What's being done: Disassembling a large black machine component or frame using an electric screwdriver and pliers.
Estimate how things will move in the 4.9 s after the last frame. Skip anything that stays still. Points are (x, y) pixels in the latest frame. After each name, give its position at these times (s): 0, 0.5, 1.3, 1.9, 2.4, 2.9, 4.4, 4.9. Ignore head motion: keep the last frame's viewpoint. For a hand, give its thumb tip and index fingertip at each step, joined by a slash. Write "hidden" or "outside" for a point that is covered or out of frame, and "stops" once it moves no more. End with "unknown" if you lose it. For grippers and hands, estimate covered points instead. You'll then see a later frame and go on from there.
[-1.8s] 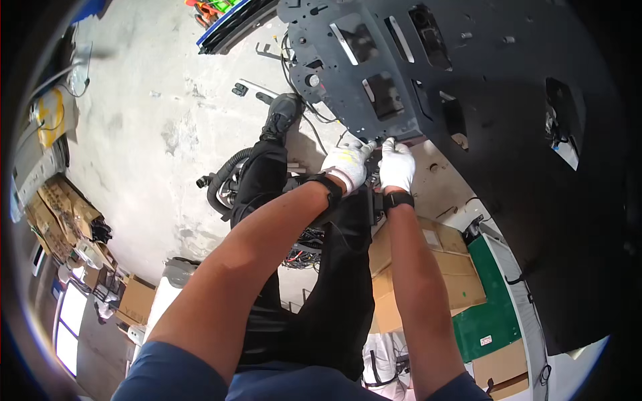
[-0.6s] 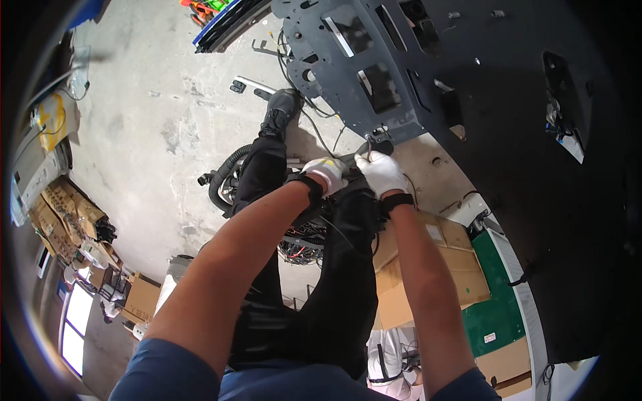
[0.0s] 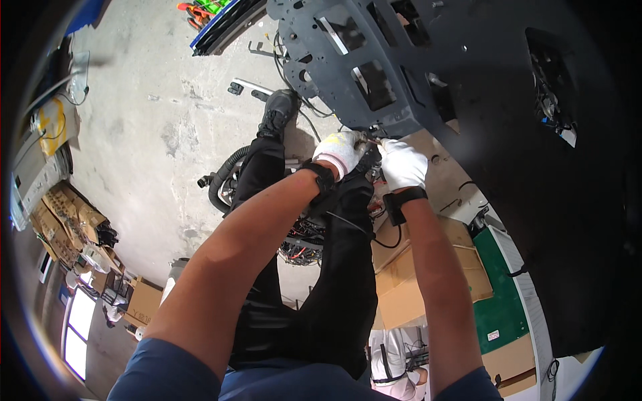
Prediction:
metal hex key: (372, 140) (357, 163) hidden hidden hidden hidden hidden (376, 174)
left hand: (364, 145)/(361, 140) (359, 152)/(347, 162) (365, 143)/(356, 154) (367, 158)/(356, 163) (374, 157)/(365, 158) (373, 156)/(357, 149) (379, 153)/(367, 156) (384, 159)/(370, 161)
right hand: (383, 146)/(391, 148) (362, 173)/(367, 171) (374, 184)/(367, 198) (374, 176)/(364, 195) (372, 170)/(362, 186) (361, 152)/(358, 172) (383, 168)/(383, 179) (380, 178)/(386, 181)

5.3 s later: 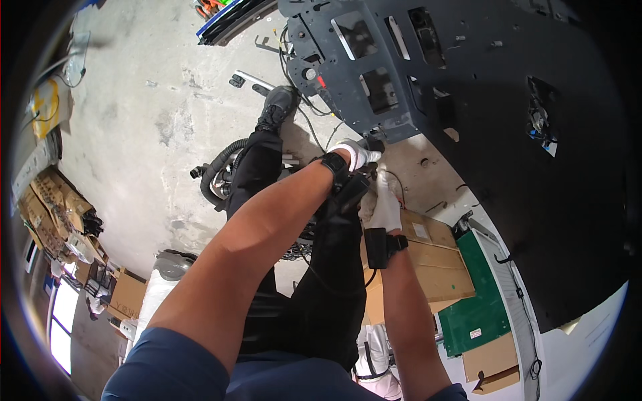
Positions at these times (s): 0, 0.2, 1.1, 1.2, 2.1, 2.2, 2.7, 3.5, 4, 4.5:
left hand: (383, 156)/(366, 156) (380, 158)/(362, 161) (379, 156)/(365, 155) (376, 153)/(364, 154) (394, 164)/(375, 162) (377, 151)/(363, 153) (384, 158)/(369, 160) (375, 161)/(360, 156) (381, 159)/(367, 159) (372, 164)/(361, 157)
right hand: (364, 184)/(365, 186) (384, 165)/(376, 181) (373, 174)/(378, 180) (374, 172)/(383, 173) (386, 170)/(388, 175) (375, 167)/(373, 184) (382, 182)/(384, 181) (374, 163)/(367, 171) (377, 167)/(377, 172) (372, 162)/(375, 175)

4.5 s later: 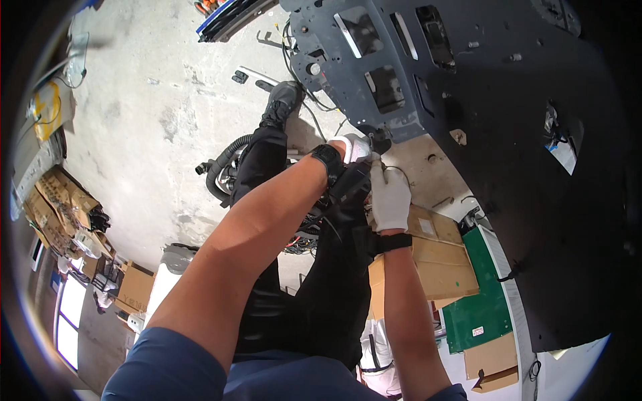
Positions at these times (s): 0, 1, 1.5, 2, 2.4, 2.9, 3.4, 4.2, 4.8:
large black metal machine frame: (475, 108) (475, 108) (475, 108) (475, 108) (475, 108) (475, 108) (475, 108) (475, 108) (455, 19)
metal hex key: hidden (379, 169) (378, 165) (377, 161) (361, 152) (343, 141) (336, 125) hidden hidden
left hand: (378, 165)/(368, 157) (384, 163)/(369, 160) (388, 160)/(374, 156) (383, 157)/(377, 160) (369, 159)/(367, 162) (342, 155)/(339, 156) (334, 137)/(339, 133) unknown
right hand: (378, 164)/(380, 177) (393, 173)/(378, 184) (376, 166)/(372, 179) (397, 165)/(385, 182) (389, 146)/(380, 167) (371, 130)/(366, 137) (385, 191)/(374, 197) (430, 249)/(413, 254) (506, 266)/(496, 227)

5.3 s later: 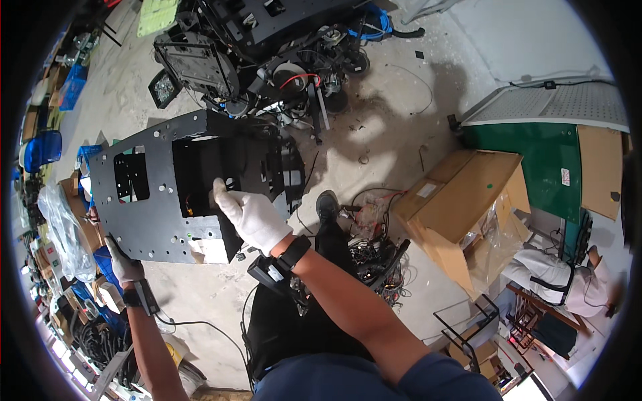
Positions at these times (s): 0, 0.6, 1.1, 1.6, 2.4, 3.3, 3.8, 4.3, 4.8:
large black metal machine frame: (196, 185) (195, 195) (191, 201) (195, 201) (205, 218) (227, 162) (221, 168) (228, 168) (239, 171)
left hand: (106, 240)/(117, 230) (111, 256)/(121, 246) (111, 259)/(121, 248) (109, 262)/(119, 251) (114, 267)/(128, 255) (138, 224)/(152, 216) (141, 226)/(153, 217) (129, 274)/(137, 272) (114, 292)/(119, 292)
right hand: (221, 194)/(219, 197) (202, 220)/(218, 217) (198, 220)/(220, 232) (217, 227)/(221, 223) (281, 146)/(280, 144) (196, 246)/(204, 263) (173, 213)/(188, 235) (171, 222)/(186, 246) (194, 230)/(202, 254)

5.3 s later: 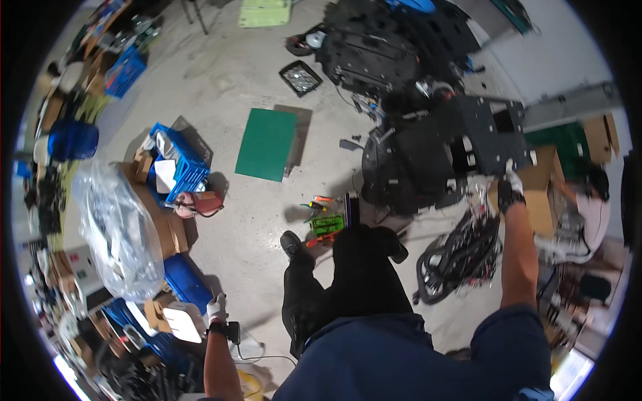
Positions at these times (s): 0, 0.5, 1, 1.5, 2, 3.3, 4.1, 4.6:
large black metal machine frame: (441, 158) (444, 158) (448, 182) (448, 189) (454, 179) (435, 172) stops
metal hex key: (271, 231) (280, 157) (291, 94) (377, 101) (467, 122) (293, 27) hidden hidden
left hand: (221, 294)/(223, 299) (201, 213)/(202, 222) (296, 98)/(290, 108) (460, 103)/(451, 107) (464, 123)/(461, 124) (297, 29)/(291, 38) (321, 54)/(317, 62) (340, 101)/(334, 105)
right hand: (505, 159)/(495, 169) (506, 168)/(496, 185) (506, 195)/(500, 212) (502, 196)/(494, 203) (499, 216)/(485, 215) (340, 90)/(330, 93) (338, 73)/(333, 74) (319, 189)/(318, 190)

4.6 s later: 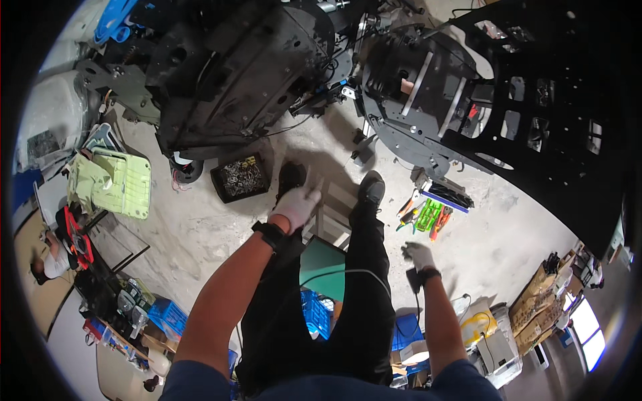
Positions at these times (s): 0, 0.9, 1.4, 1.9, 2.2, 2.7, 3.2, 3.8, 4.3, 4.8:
metal hex key: hidden hidden hidden hidden hidden (420, 245) (418, 225) (425, 215) hidden hidden
green-topped stool: (324, 261) (331, 280) (351, 270) (351, 270) (351, 270) (351, 270) (351, 270) (351, 270) (351, 270) hidden
left hand: (321, 193)/(320, 197) (332, 262)/(328, 264) (349, 211)/(340, 212) (344, 181)/(344, 182) (391, 208)/(392, 201) (441, 237)/(438, 225) (437, 223)/(430, 200) (372, 210)/(357, 180) (353, 214)/(337, 183) (314, 214)/(312, 192)
right hand: (409, 245)/(406, 241) (433, 208)/(428, 202) (454, 206)/(448, 197) (470, 265)/(467, 254) (462, 285)/(458, 272) (416, 258)/(415, 248) (417, 226)/(413, 224) (423, 222)/(422, 221) (431, 185)/(423, 184) (431, 188)/(427, 189)

